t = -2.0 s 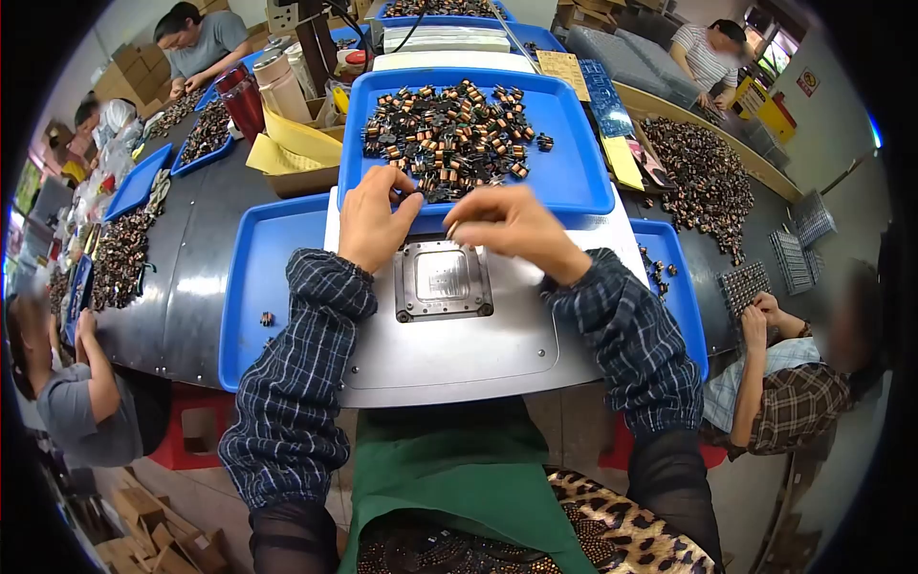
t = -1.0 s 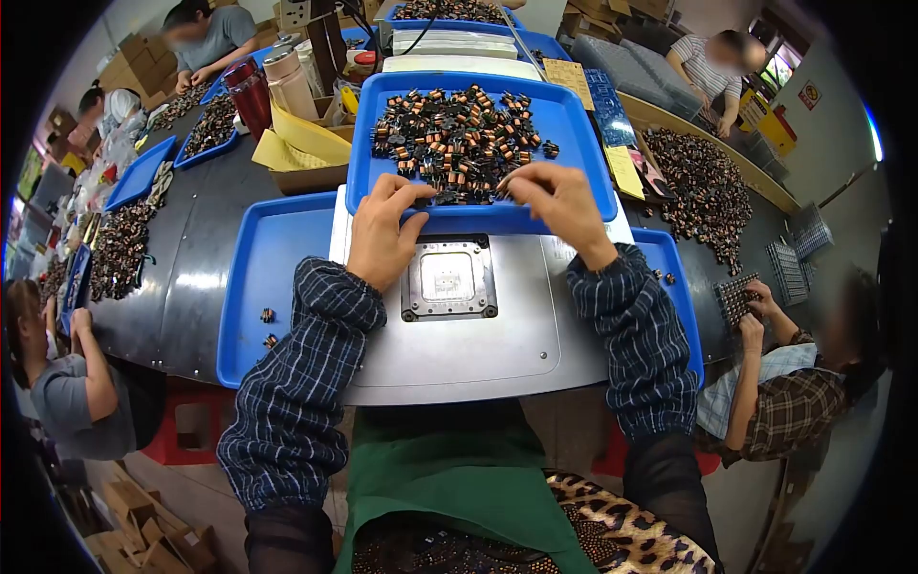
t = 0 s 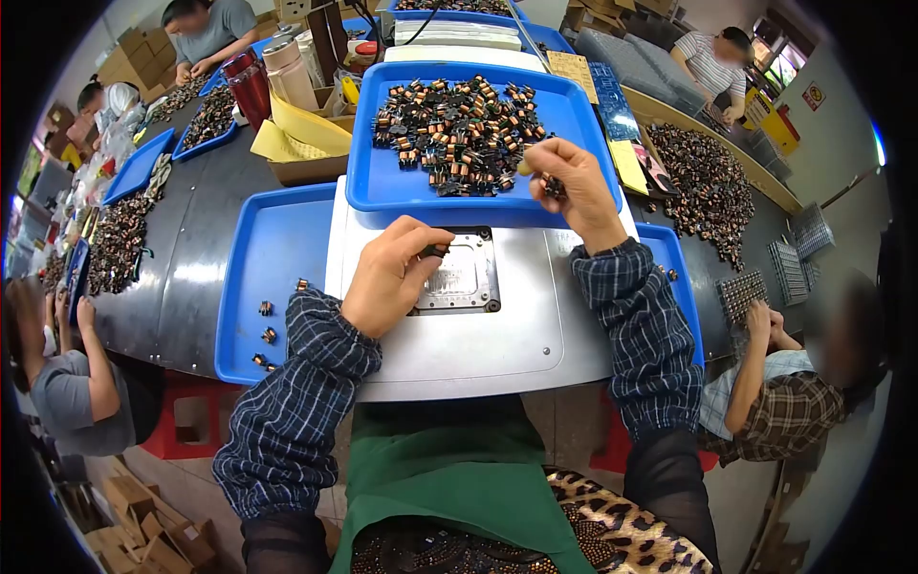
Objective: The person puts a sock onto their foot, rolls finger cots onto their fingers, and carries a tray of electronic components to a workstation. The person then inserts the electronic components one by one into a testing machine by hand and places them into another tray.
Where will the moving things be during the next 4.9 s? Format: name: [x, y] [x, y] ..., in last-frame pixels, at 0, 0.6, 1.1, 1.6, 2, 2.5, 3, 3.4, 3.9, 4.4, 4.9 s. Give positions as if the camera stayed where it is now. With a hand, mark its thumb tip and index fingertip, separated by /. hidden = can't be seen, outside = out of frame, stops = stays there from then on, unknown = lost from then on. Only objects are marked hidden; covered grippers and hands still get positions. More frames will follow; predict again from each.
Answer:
small copper coil component: [435, 250] [381, 247] [339, 246] hidden hidden hidden hidden hidden hidden hidden hidden
small copper coil component: hidden hidden hidden hidden [408, 168] [396, 165] [423, 228] [379, 240] [333, 254] [297, 265] hidden
small copper coil component: hidden [517, 168] [450, 262] [447, 267] [449, 263] hidden hidden hidden hidden hidden hidden
handful of copper coil components: [552, 187] [514, 222] [482, 252] [476, 260] [479, 252] [463, 292] [553, 188] hidden hidden hidden hidden
small copper coil component: hidden hidden hidden hidden hidden hidden hidden hidden hidden [544, 174] [498, 185]
left hand: [435, 260]/[446, 241] [442, 275]/[459, 264] [332, 259]/[337, 230] [347, 195]/[351, 171] [410, 182]/[416, 157] [408, 173]/[407, 158] [417, 239]/[425, 217] [450, 270]/[459, 263] [448, 270]/[460, 261] [294, 275]/[295, 258] [398, 156]/[402, 136]
right hand: [532, 155]/[527, 159] [516, 175]/[521, 162] [462, 259]/[459, 248] [459, 269]/[459, 258] [462, 258]/[461, 252] [457, 317]/[457, 289] [546, 154]/[524, 153] [615, 151]/[617, 152] [648, 183]/[656, 172] [539, 180]/[544, 162] [506, 197]/[499, 176]

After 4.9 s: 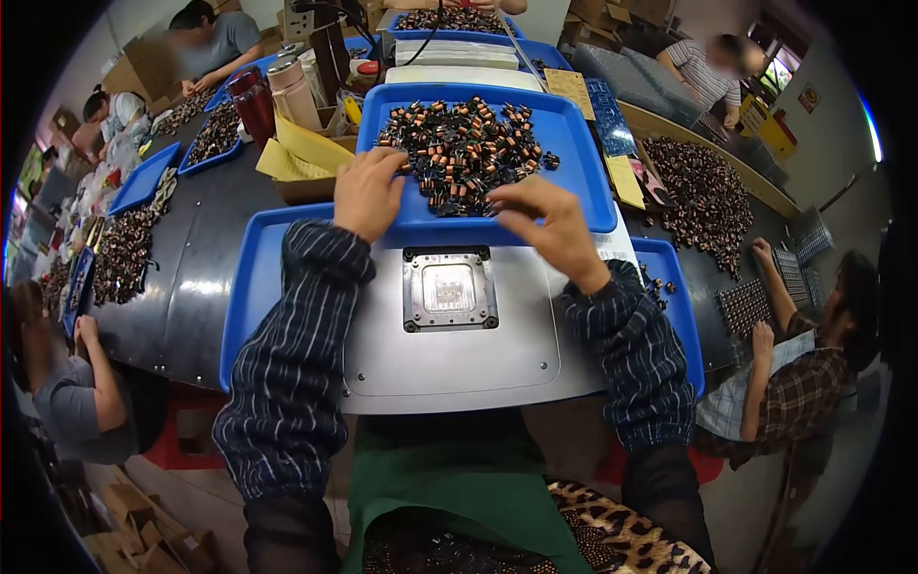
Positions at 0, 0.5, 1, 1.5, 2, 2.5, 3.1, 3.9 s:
small copper coil component: hidden hidden [384, 226] [439, 274] hidden hidden [314, 271] hidden
small copper coil component: hidden hidden hidden [501, 191] [508, 191] [465, 240] [446, 285] hidden
left hand: [399, 177]/[403, 158] [407, 180]/[407, 167] [413, 223]/[404, 211] [435, 279]/[443, 269] [451, 290]/[456, 281] [449, 291]/[456, 284] [310, 280]/[309, 261] [433, 188]/[423, 177]
right hand: [503, 217]/[496, 197] [439, 286]/[455, 274] [433, 286]/[456, 276] [481, 188]/[496, 187] [508, 197]/[507, 186] [467, 250]/[464, 233] [452, 292]/[449, 276] [497, 185]/[501, 187]

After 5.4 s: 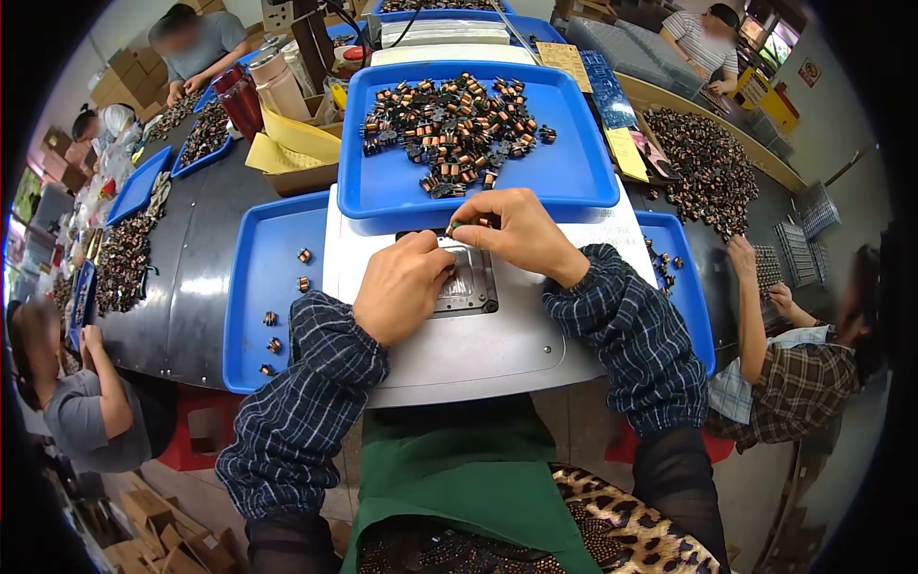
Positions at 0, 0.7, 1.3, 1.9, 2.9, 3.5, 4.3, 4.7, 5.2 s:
small copper coil component: [449, 271] [296, 256] hidden hidden hidden hidden hidden hidden hidden
small copper coil component: hidden hidden [422, 177] [411, 224] [303, 260] [310, 262] [318, 264] stops
small copper coil component: hidden hidden hidden hidden hidden hidden [411, 220] [443, 270] [441, 267]
small copper coil component: [453, 227] [440, 269] [492, 178] hidden hidden hidden hidden hidden hidden
handful of copper coil components: hidden hidden hidden [535, 179] [460, 261] [521, 202] hidden hidden hidden
small copper coil component: hidden hidden hidden hidden hidden hidden [499, 160] [470, 187] [451, 241]
left hand: [446, 274]/[448, 263] [301, 259]/[295, 241] [433, 179]/[424, 175] [410, 236]/[414, 212] [305, 277]/[303, 255] [440, 197]/[430, 180] [411, 228]/[415, 209] [434, 278]/[446, 260] [429, 277]/[444, 260]
right hand: [459, 232]/[460, 222] [446, 271]/[447, 260] [490, 163]/[497, 167] [514, 153]/[503, 145] [448, 270]/[441, 259] [502, 176]/[492, 170] [498, 152]/[502, 150] [481, 183]/[475, 182] [456, 239]/[453, 226]

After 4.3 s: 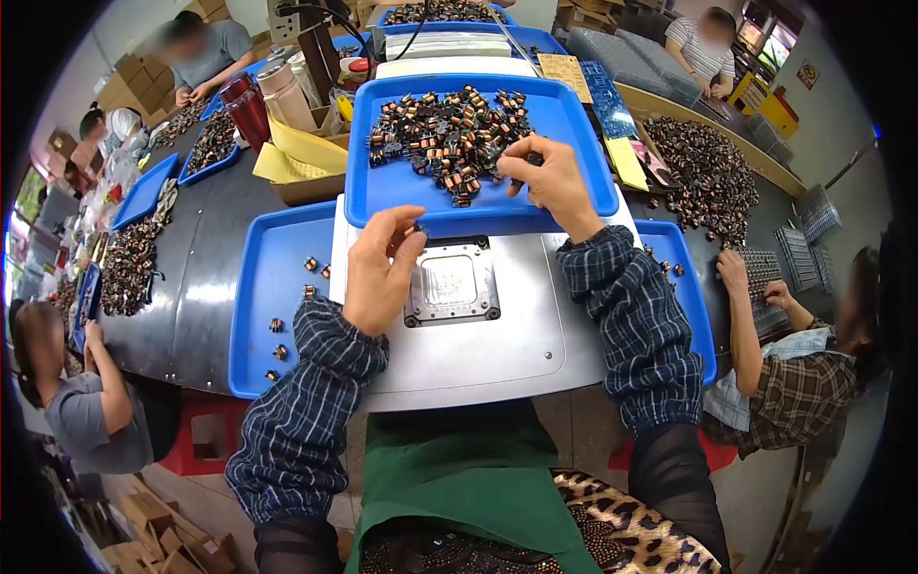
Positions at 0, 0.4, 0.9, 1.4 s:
small copper coil component: [416, 228] [447, 277] [445, 275] [308, 278]
small copper coil component: [501, 171] [473, 196] [455, 249] [435, 281]
left hand: [416, 236]/[421, 218] [438, 285]/[450, 268] [433, 284]/[448, 267] [306, 289]/[304, 272]
right hand: [500, 163]/[504, 161] [484, 193]/[478, 192] [460, 247]/[457, 234] [445, 281]/[447, 272]

